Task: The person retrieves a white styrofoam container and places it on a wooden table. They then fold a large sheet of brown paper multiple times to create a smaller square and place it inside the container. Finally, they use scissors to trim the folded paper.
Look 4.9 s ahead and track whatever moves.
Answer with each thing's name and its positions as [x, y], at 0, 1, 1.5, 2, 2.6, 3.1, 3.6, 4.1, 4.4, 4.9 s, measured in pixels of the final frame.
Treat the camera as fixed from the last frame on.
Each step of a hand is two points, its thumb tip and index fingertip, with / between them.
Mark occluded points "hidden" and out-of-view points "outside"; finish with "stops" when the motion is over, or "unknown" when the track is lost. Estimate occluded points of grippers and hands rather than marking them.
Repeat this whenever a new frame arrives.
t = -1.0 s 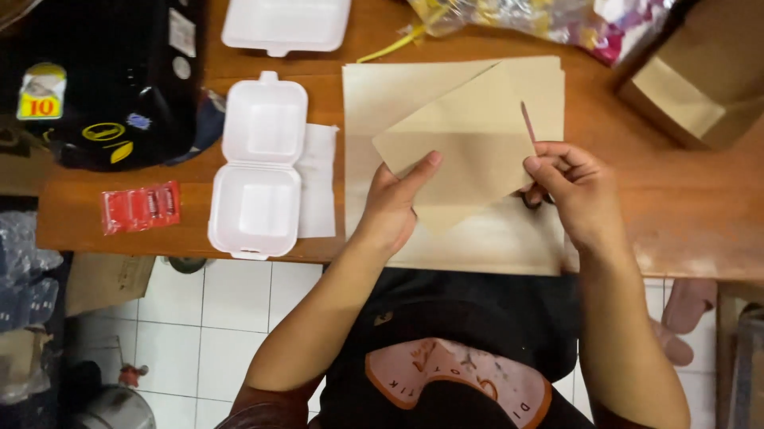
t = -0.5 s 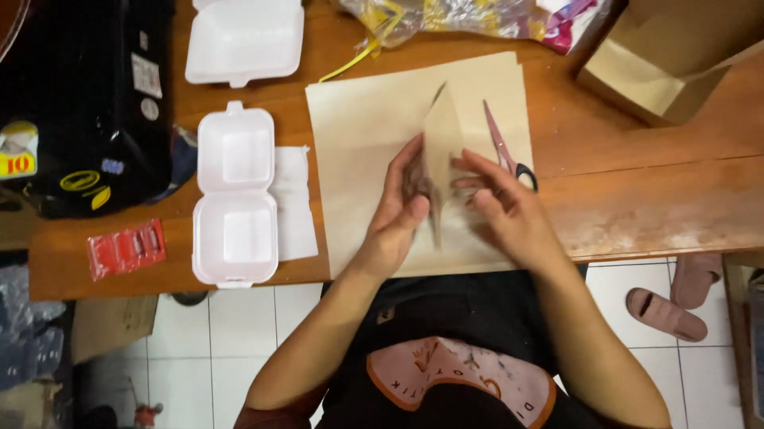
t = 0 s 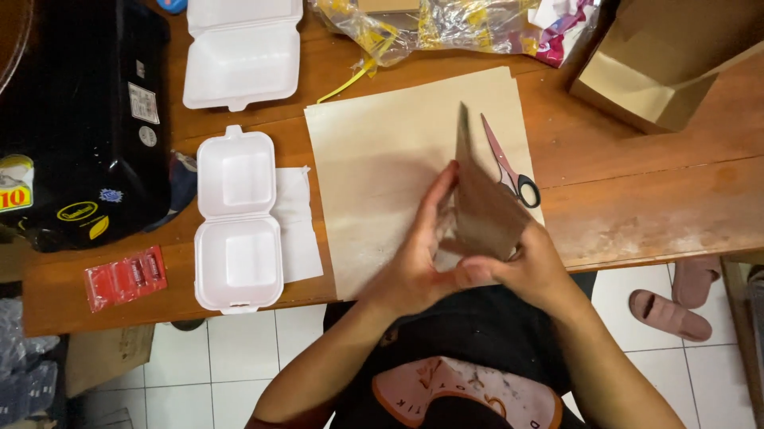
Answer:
folded brown paper sheet: [480, 209] [462, 185] [480, 170] [468, 166] [380, 139] [390, 150] [378, 144] [374, 150] [394, 147] [433, 232]
black-handled scissors: [506, 169] [506, 169] [506, 169] [506, 169] [496, 161] [497, 187] [516, 227] [484, 272] [536, 228] [608, 190]
left hand: [491, 279]/[452, 165] [471, 248]/[438, 176] [337, 169]/[350, 153] [418, 196]/[426, 192] [372, 189]/[356, 205] [365, 170]/[366, 167] [349, 138]/[368, 135] [344, 140]/[350, 136] [351, 151]/[329, 123] [396, 197]/[390, 195]
right hand: [462, 261]/[474, 195] [472, 243]/[466, 234] [606, 189]/[596, 196] [513, 223]/[509, 208] [519, 193]/[524, 172] [524, 216]/[534, 198] [547, 273]/[530, 259] [553, 324]/[505, 323] [590, 291]/[550, 273] [588, 215]/[592, 206]

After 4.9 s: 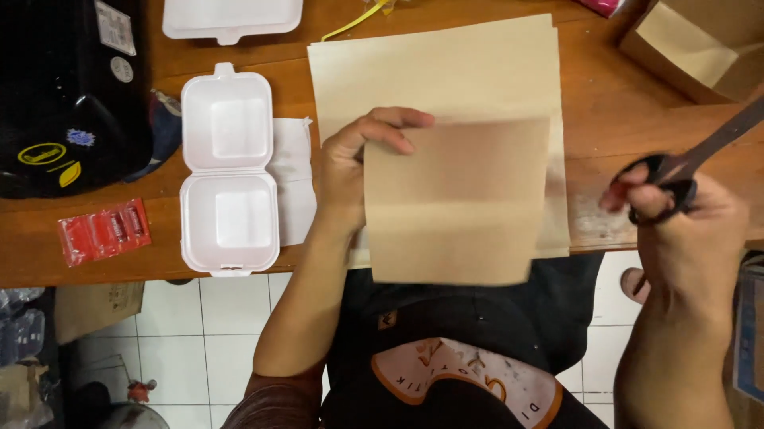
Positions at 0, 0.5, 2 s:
folded brown paper sheet: [454, 200] [472, 169] [463, 198]
black-handled scissors: [690, 161] [649, 97] [643, 247]
left hand: [413, 157]/[406, 154] [398, 125]/[424, 99] [426, 180]/[410, 153]
right hand: [630, 190]/[633, 180] [555, 143]/[578, 128] [691, 302]/[643, 305]

